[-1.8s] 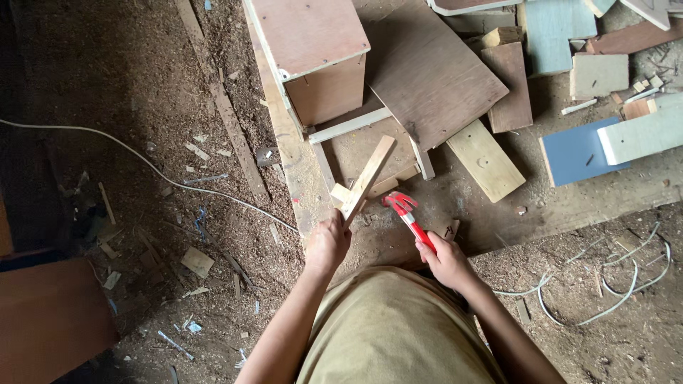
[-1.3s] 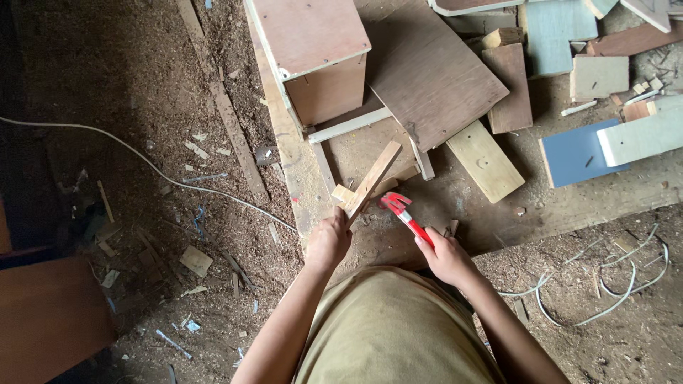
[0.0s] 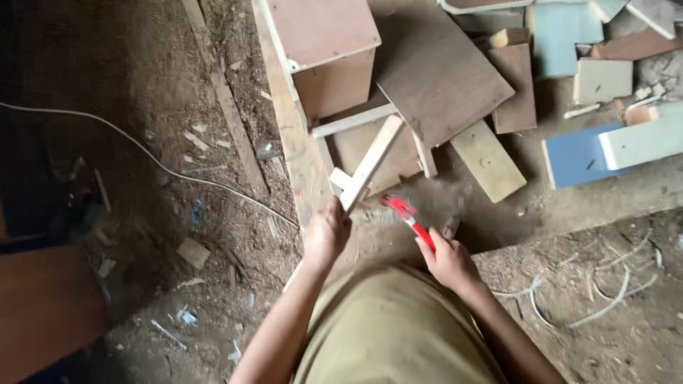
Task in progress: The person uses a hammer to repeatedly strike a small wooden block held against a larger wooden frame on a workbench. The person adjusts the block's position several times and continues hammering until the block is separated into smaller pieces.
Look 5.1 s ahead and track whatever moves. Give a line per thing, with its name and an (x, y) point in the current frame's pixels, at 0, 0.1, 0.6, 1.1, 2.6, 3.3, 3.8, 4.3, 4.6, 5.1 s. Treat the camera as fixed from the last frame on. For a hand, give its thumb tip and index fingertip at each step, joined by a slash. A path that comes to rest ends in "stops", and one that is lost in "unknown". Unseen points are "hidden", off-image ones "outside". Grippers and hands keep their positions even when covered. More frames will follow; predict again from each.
red claw hammer with blue grip: (417, 228) (420, 233) (437, 259) (449, 230) (399, 223) (438, 221) (426, 227) (427, 227) (413, 234) (420, 235)
long pale wooden strip with small attached block: (345, 205) (350, 212) (350, 204) (351, 197) (342, 186) (342, 203) (367, 220) (361, 224) (359, 227) (368, 225)
left hand: (343, 224)/(335, 208) (349, 224)/(342, 215) (343, 220)/(341, 219) (349, 214)/(342, 206) (340, 211)/(337, 207) (349, 225)/(338, 213) (378, 243)/(369, 219) (375, 243)/(369, 221) (369, 250)/(367, 225) (372, 246)/(373, 216)
right hand: (422, 244)/(430, 247) (421, 241)/(430, 245) (425, 260)/(427, 252) (446, 242)/(446, 233) (406, 243)/(415, 244) (437, 233)/(427, 227) (413, 239)/(424, 223) (414, 240)/(419, 233) (406, 246)/(412, 237) (413, 247)/(416, 237)

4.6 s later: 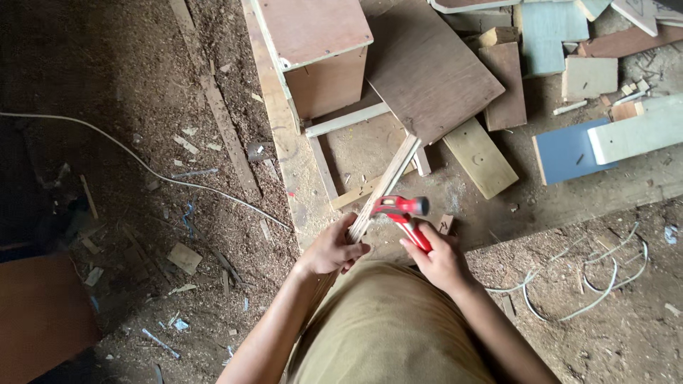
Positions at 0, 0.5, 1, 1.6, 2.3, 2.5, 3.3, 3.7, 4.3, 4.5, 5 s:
red claw hammer with blue grip: (413, 231) (420, 233) (411, 234) (417, 233) (419, 239) (411, 247) (412, 238) (412, 240) (410, 244) (411, 246) (420, 248)
long pale wooden strip with small attached block: (360, 226) (367, 224) (367, 228) (367, 224) (367, 229) (366, 241) (363, 228) (361, 230) (364, 232) (364, 233) (369, 230)
left hand: (370, 249)/(367, 224) (371, 245)/(371, 215) (371, 248)/(368, 220) (366, 245)/(362, 220) (367, 251)/(369, 219) (364, 255)/(370, 223) (366, 252)/(364, 226) (367, 249)/(358, 225) (369, 245)/(361, 235) (369, 249)/(360, 237) (381, 254)/(366, 224)
right hand: (406, 244)/(412, 235) (412, 245)/(415, 235) (413, 244)/(415, 236) (415, 238)/(419, 237) (412, 244)/(417, 237) (416, 240)/(418, 224) (411, 247)/(415, 232) (410, 249)/(416, 237) (409, 251)/(416, 238) (410, 250)/(415, 237) (418, 252)/(420, 245)

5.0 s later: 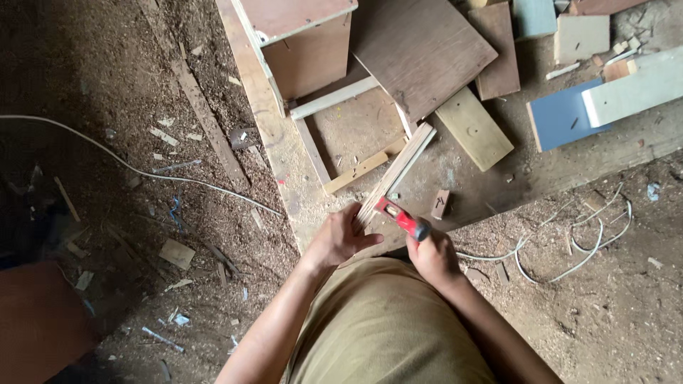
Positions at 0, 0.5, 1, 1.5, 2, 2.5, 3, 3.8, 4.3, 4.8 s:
red claw hammer with blue grip: (416, 230) (407, 233) (409, 230) (419, 240) (398, 231) (410, 229) (425, 227) (422, 223) (422, 226) (410, 227)
long pale wooden strip with small attached block: (363, 217) (363, 220) (362, 220) (368, 223) (357, 220) (366, 228) (367, 227) (361, 214) (355, 212) (351, 204)
left hand: (377, 241)/(359, 211) (363, 236)/(357, 228) (363, 235)/(355, 226) (368, 241)/(360, 238) (360, 241)/(355, 239) (366, 243)/(360, 238) (369, 243)/(363, 231) (363, 229)/(354, 217) (357, 224)/(353, 218) (353, 220)/(347, 218)

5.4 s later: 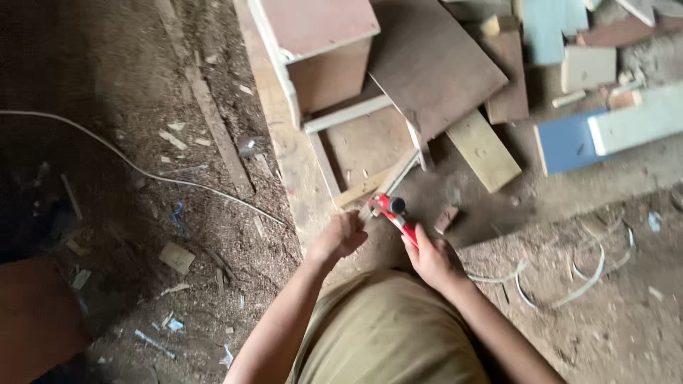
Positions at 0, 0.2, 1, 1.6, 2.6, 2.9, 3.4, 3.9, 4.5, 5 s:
red claw hammer with blue grip: (408, 230) (407, 228) (423, 223) (427, 214) (419, 219) (459, 234) (420, 223) (423, 225) (448, 241) (414, 227)
right hand: (405, 234)/(414, 221) (406, 235)/(415, 222) (409, 231)/(414, 235) (422, 225)/(431, 230) (410, 230)/(420, 236) (436, 231)/(443, 237) (414, 238)/(424, 237) (417, 238)/(423, 238) (426, 239)/(426, 234) (413, 236)/(419, 234)

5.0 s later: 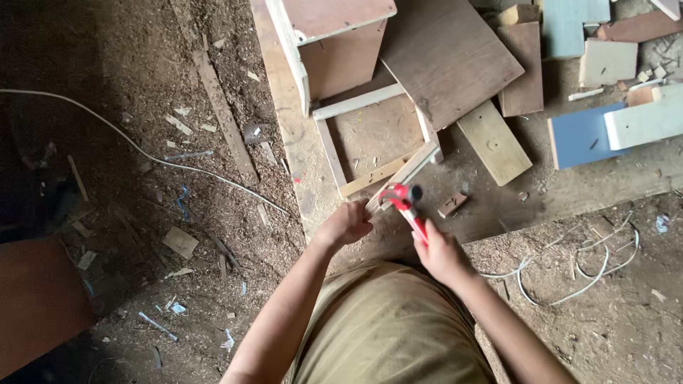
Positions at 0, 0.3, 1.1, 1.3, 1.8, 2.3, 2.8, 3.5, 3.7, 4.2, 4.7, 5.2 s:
red claw hammer with blue grip: (417, 226) (426, 222) (412, 233) (416, 227) (442, 224) (438, 232) (443, 232) (430, 222) (414, 221) (408, 223) (419, 236) (408, 226)
long pale wooden strip with small attached block: (364, 213) (362, 214) (365, 219) (363, 215) (364, 219) (351, 222) (358, 204) (361, 215) (359, 216) (358, 215) (366, 228) (367, 233)
left hand: (367, 221)/(364, 220) (364, 222)/(365, 212) (364, 226)/(363, 219) (366, 224)/(363, 219) (369, 234)/(368, 225) (370, 224)/(369, 219) (367, 215)/(354, 198) (375, 228)/(367, 197) (369, 229)/(365, 204) (366, 215)/(362, 213) (373, 227)/(363, 225) (377, 212)/(367, 202)
right hand: (416, 236)/(422, 233) (423, 233)/(430, 236) (413, 242)/(422, 228) (418, 238)/(424, 225) (429, 239)/(433, 237) (423, 247)/(430, 242) (428, 249)/(432, 241) (421, 233)/(425, 227) (414, 232)/(418, 219) (406, 238)/(409, 215) (416, 242)/(400, 238) (404, 269)/(416, 250)

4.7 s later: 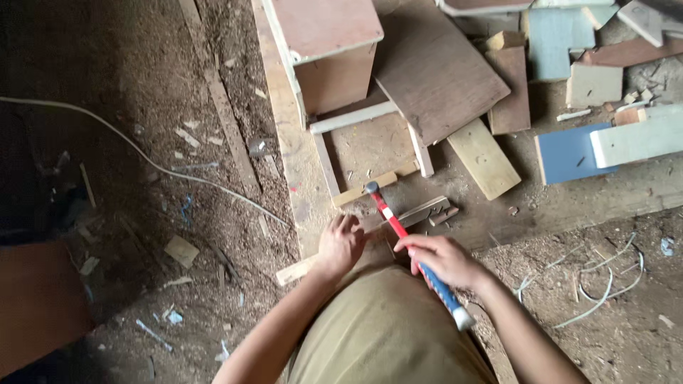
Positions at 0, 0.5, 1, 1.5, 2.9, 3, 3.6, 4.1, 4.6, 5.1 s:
red claw hammer with blue grip: (411, 245) (399, 237) (398, 219) (431, 204) (431, 243) (435, 235) (420, 191) stops
long pale wooden strip with small attached block: (363, 239) (364, 244) (364, 240) (365, 246) (338, 256) (337, 259) (378, 229) (431, 182) (416, 214) (406, 231)
left hand: (370, 238)/(360, 236) (375, 224)/(365, 213) (378, 226)/(374, 205) (370, 233)/(365, 213) (346, 253)/(353, 243) (341, 256)/(348, 250) (380, 242)/(375, 219) (421, 210)/(417, 177) (410, 235)/(408, 216) (384, 247)/(390, 225)
right hand: (410, 253)/(394, 248) (393, 277)/(405, 258) (401, 229)/(410, 236) (438, 192)/(442, 210) (488, 251)/(445, 261) (472, 236)/(452, 253) (415, 251)/(412, 242) (400, 225)/(424, 187) (407, 226)/(416, 205) (403, 241)/(401, 223)

